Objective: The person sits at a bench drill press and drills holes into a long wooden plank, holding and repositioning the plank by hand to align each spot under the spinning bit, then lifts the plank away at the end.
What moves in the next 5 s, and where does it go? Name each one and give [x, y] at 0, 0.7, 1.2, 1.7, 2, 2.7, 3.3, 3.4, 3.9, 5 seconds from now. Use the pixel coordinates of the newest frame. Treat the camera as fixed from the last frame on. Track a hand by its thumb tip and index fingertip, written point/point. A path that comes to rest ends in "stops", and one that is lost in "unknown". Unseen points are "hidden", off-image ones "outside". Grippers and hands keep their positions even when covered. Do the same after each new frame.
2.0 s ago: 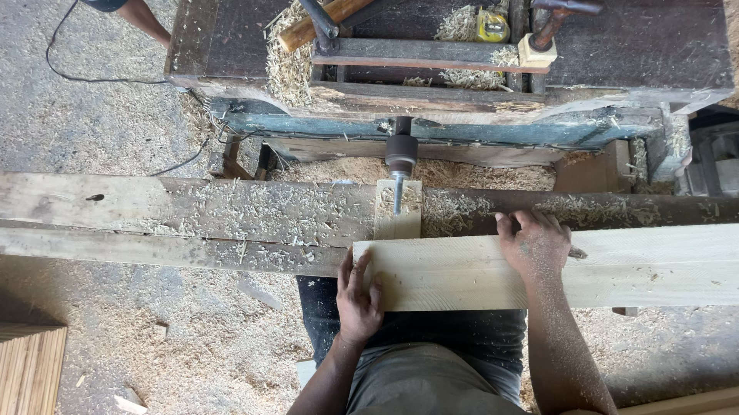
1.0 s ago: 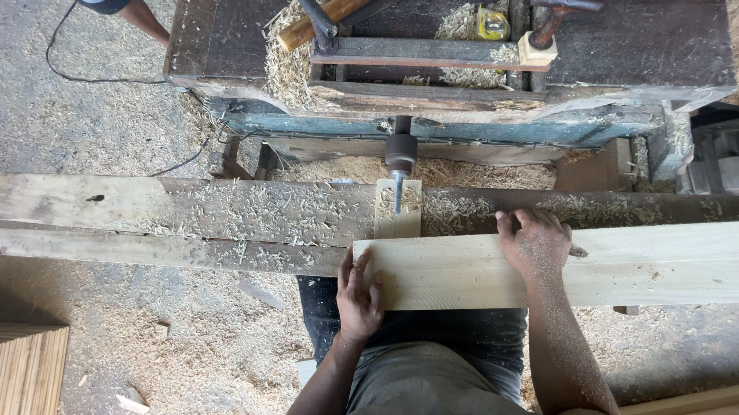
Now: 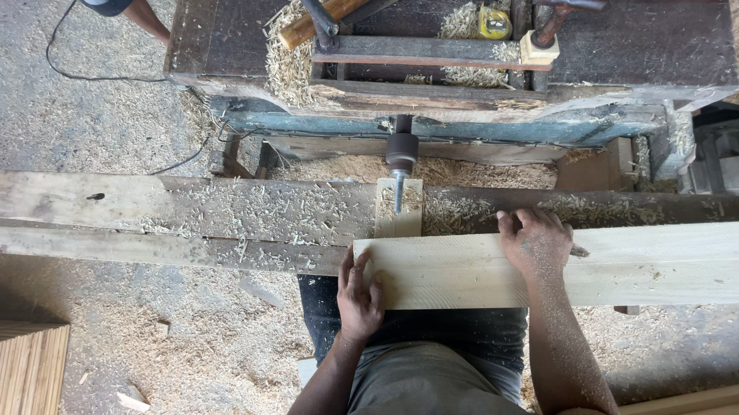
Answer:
long pale wooden plank: [552, 269] [552, 268] [552, 268] [552, 268] [552, 268] [481, 256] [446, 257] [445, 254] [455, 249] [470, 261]
left hand: [373, 278]/[366, 250] [373, 278]/[367, 250] [374, 278]/[367, 250] [375, 278]/[366, 249] [374, 279]/[366, 250] [388, 269]/[368, 240] [395, 261]/[375, 232] [396, 260]/[376, 231] [396, 261]/[376, 233] [393, 271]/[375, 241]
right hand: [503, 213]/[518, 221] [504, 213]/[518, 220] [504, 213]/[518, 219] [503, 213]/[518, 219] [507, 214]/[519, 220] outside [391, 403]/[427, 396] [388, 393]/[425, 393] [350, 411]/[347, 390] [455, 304]/[469, 228]

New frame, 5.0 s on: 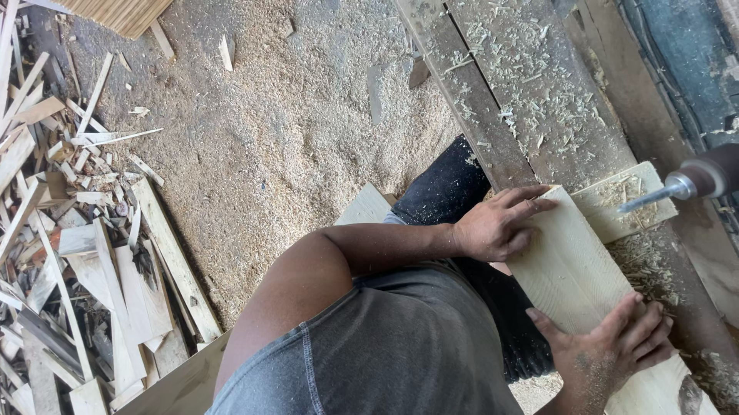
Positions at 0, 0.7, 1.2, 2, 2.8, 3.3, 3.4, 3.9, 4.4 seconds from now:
long pale wooden plank: [600, 317] [606, 315] [606, 315] [607, 315] [607, 315] [609, 314] [609, 316] [639, 383] [656, 406]
left hand: [527, 237]/[556, 203] [528, 233]/[554, 198] [529, 233]/[555, 199] [530, 232]/[554, 199] [527, 232]/[554, 200] [527, 231]/[555, 200] [526, 230]/[553, 199] [516, 229]/[544, 204] [518, 224]/[544, 203]
right hand: [531, 313]/[635, 296] [532, 312]/[634, 296] [532, 313]/[634, 297] [530, 311]/[632, 296] [531, 310]/[633, 298] [530, 311]/[631, 297] [529, 310]/[631, 297] [521, 311]/[624, 295] [516, 307]/[623, 293]

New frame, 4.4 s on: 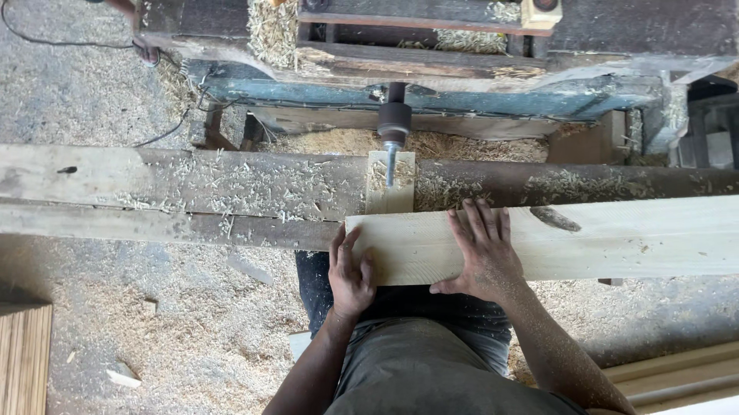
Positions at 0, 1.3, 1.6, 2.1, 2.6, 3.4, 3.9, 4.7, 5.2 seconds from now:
left hand: [365, 254]/[357, 229] [363, 251]/[354, 225] [367, 246]/[352, 219] [406, 256]/[403, 263] [408, 267]/[404, 273] [412, 263]/[404, 270] stops

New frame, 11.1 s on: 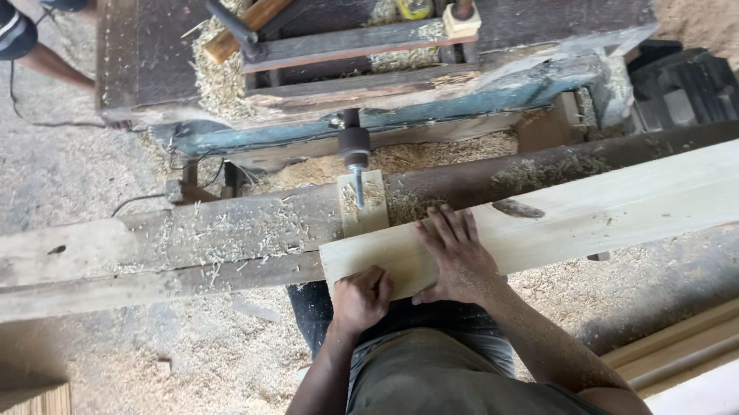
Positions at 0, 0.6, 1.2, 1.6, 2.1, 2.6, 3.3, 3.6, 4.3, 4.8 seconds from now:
long pale wooden plank: [533, 228] [533, 229] [532, 229] [500, 237] [482, 248] [478, 230] [500, 237] [515, 230] [506, 229] [497, 230]
left hand: [387, 273]/[383, 282] [385, 273]/[383, 280] [388, 272]/[384, 280] [380, 279]/[380, 280] [348, 282]/[333, 261] [349, 261]/[338, 240] [350, 277]/[338, 257] [347, 272]/[336, 251] [345, 268]/[334, 246] [347, 267]/[335, 245]
right hand: [412, 305]/[422, 221] [414, 304]/[421, 221] [414, 304]/[419, 219] [418, 304]/[427, 224] [433, 313]/[434, 235] [433, 289]/[435, 213] [431, 305]/[430, 225] [425, 301]/[423, 220] [423, 294]/[420, 214] [425, 291]/[421, 212]

